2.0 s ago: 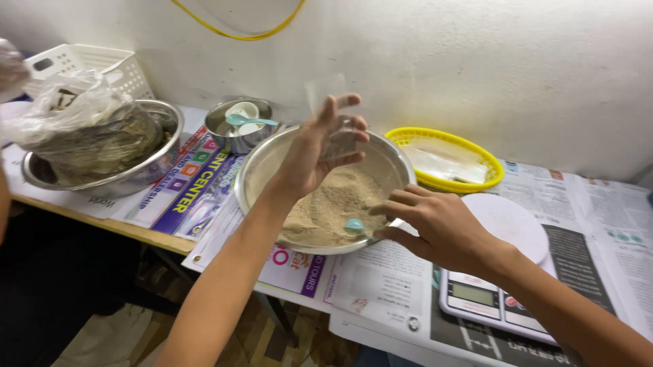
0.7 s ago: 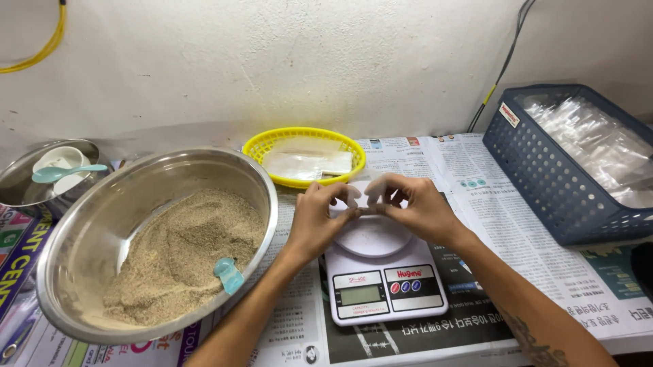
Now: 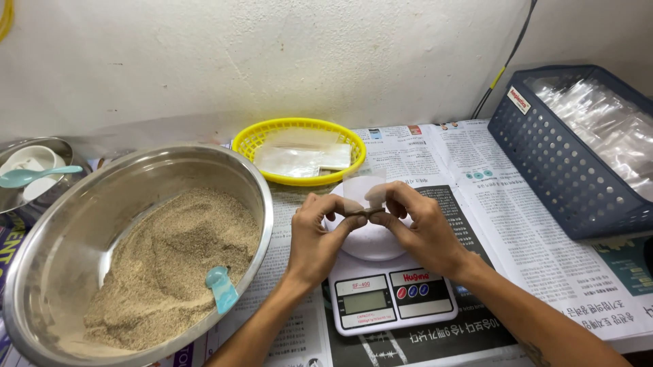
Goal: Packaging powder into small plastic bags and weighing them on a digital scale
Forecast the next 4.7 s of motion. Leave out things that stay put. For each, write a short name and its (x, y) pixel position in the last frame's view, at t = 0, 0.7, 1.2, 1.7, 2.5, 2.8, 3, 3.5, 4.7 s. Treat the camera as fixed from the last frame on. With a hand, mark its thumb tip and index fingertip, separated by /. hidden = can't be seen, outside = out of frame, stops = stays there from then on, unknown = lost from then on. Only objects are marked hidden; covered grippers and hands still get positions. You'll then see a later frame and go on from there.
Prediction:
small clear plastic bag: (364, 201) (369, 205) (377, 209) (370, 198) outside outside outside (629, 145) hidden
left hand: (369, 218)/(361, 212) (367, 224)/(359, 216) (367, 225)/(362, 214) (354, 227)/(356, 218) (534, 214)/(534, 188) (628, 156)/(622, 151) (626, 171)/(619, 163) (613, 164)/(608, 162) (364, 229)/(363, 228)
right hand: (367, 214)/(373, 211) (372, 216)/(381, 210) (374, 214)/(378, 215) (385, 203)/(386, 203) outside outside outside (636, 148)/(627, 146) (367, 146)/(363, 131)

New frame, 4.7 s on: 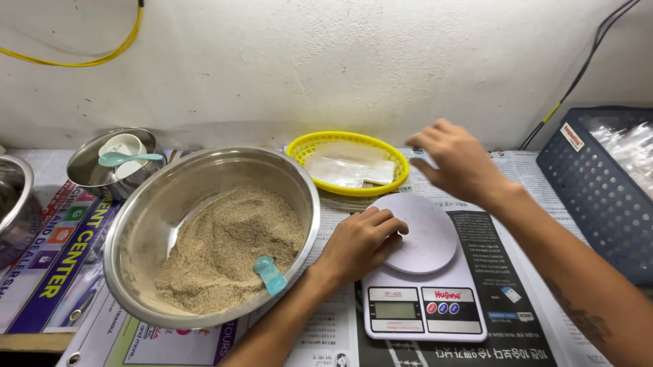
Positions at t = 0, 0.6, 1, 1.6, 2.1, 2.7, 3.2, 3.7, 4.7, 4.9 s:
small clear plastic bag: hidden hidden (385, 166) (396, 195) (408, 202) (393, 221) (392, 228) (399, 226) (392, 273) (301, 316)
left hand: (401, 236)/(400, 235) (396, 218)/(400, 221) (383, 218)/(385, 212) (396, 203)/(390, 208) (406, 205)/(388, 208) (403, 227)/(403, 212) (399, 231)/(399, 215) (399, 230)/(406, 209) (400, 278)/(407, 260) (329, 311)/(328, 297)
right hand: (412, 161)/(410, 147) (376, 164)/(366, 151) (395, 159)/(396, 143) (391, 208)/(396, 193) (417, 201)/(437, 176) (398, 228)/(402, 227) (392, 242)/(394, 234) (402, 229)/(408, 230) (482, 200)/(501, 156) (456, 191)/(437, 178)

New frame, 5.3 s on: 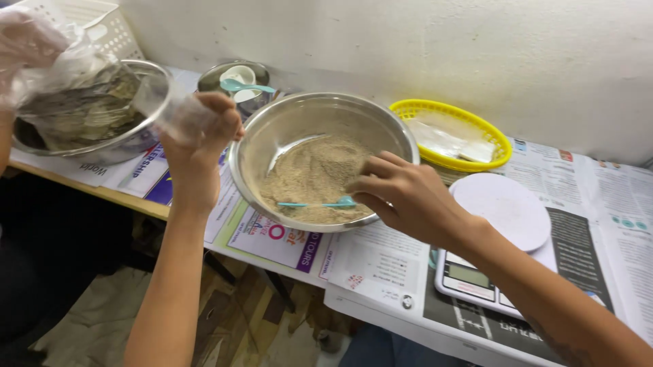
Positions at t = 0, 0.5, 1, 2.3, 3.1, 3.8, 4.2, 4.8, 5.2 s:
teal plastic scoop: (324, 204) (341, 191) (360, 176) (343, 158) (350, 138) (378, 137) (384, 131) (390, 107) (362, 107)
small clear plastic bag: (173, 110) (275, 98) (275, 97) (292, 112) (300, 124) (305, 132) (309, 134) (332, 137) (317, 137)
left hand: (240, 115)/(232, 107) (278, 103)/(273, 98) (269, 108)/(269, 97) (291, 125)/(286, 106) (297, 139)/(295, 122) (300, 147)/(299, 132) (306, 151)/(306, 138) (343, 167)/(337, 144) (335, 161)/(331, 143)
right hand: (353, 194)/(349, 196) (283, 185)/(291, 188) (371, 158)/(379, 151) (359, 153)/(347, 159) (345, 134)/(351, 137) (378, 122)/(381, 127) (400, 111)/(400, 118) (421, 87)/(413, 90) (382, 86)/(374, 85)

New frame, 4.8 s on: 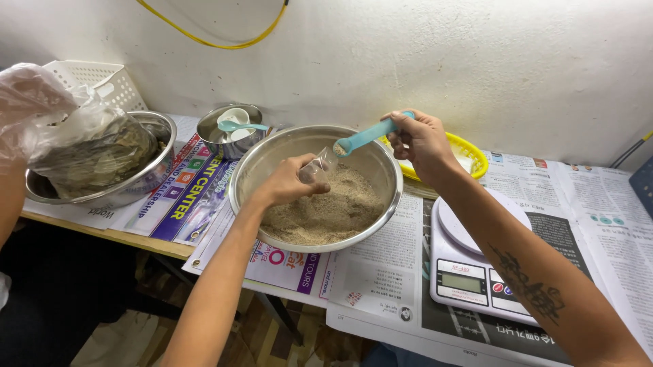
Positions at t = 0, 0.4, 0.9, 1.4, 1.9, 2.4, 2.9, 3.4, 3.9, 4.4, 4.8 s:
teal plastic scoop: (369, 134) (343, 137) (352, 166) (365, 125) (343, 132) (342, 194) (355, 225) stops
small clear plastic bag: (319, 165) (306, 166) (309, 167) (310, 169) (304, 163) (274, 145) (296, 152) (460, 150) (500, 178) (487, 201) (490, 203)
left hand: (332, 191)/(325, 171) (324, 186)/(320, 170) (320, 190)/(313, 172) (324, 188)/(314, 172) (323, 180)/(319, 172) (255, 139)/(293, 140) (281, 128)/(314, 131) (481, 173)/(456, 118) (498, 193)/(490, 181) (487, 197)/(485, 193) (484, 207)/(480, 199)
right hand: (392, 114)/(385, 118) (356, 117)/(349, 117) (354, 150)/(352, 159) (384, 99)/(376, 107) (350, 120)/(345, 118) (345, 186)/(342, 190) (342, 239)/(354, 232) (448, 168)/(450, 159) (504, 190)/(514, 179) (492, 214)/(495, 211) (495, 211)/(499, 206)

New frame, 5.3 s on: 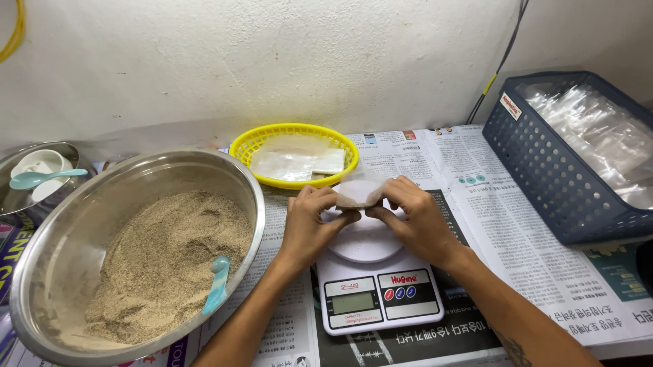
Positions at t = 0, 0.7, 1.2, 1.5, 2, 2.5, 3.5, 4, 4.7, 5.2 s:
small clear plastic bag: (359, 196) (353, 205) (359, 206) (393, 193) outside outside hidden hidden hidden hidden
left hand: (362, 215)/(355, 207) (359, 221)/(352, 201) (364, 222)/(353, 209) (356, 215)/(356, 209) (527, 173)/(534, 172) (601, 168)/(604, 179) (598, 163)/(619, 151) (357, 215)/(370, 207) (343, 201)/(347, 195) (327, 195)/(332, 191)
right hand: (365, 208)/(369, 207) (363, 209)/(365, 205) (364, 212)/(368, 210) (395, 200)/(398, 195) outside outside outside (630, 108)/(628, 82) (292, 181)/(286, 153) (302, 139)/(304, 143)

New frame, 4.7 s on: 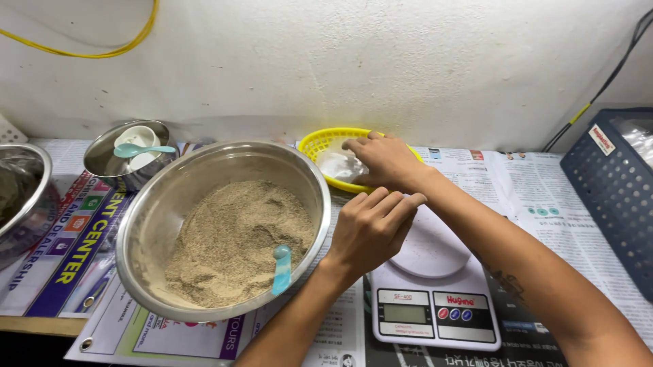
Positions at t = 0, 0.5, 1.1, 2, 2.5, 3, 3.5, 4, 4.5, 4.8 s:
small clear plastic bag: hidden (359, 147) (404, 186) (415, 193) (409, 200) (400, 213) (406, 213) stops
left hand: (417, 206)/(420, 201) (397, 198)/(402, 196) (395, 181)/(399, 180) (413, 199)/(392, 203) (418, 206)/(398, 202) (405, 214)/(412, 192) (403, 215)/(401, 206) (404, 218)/(401, 211) (404, 222)/(402, 214) (413, 214)/(402, 211)
right hand: (355, 180)/(353, 153) (373, 142)/(374, 146) (405, 198)/(407, 197) (421, 201)/(444, 170) (422, 206)/(417, 200) (403, 228)/(404, 211) (412, 235)/(397, 221) (406, 234)/(391, 222) (406, 234)/(389, 227) (445, 186)/(446, 191)

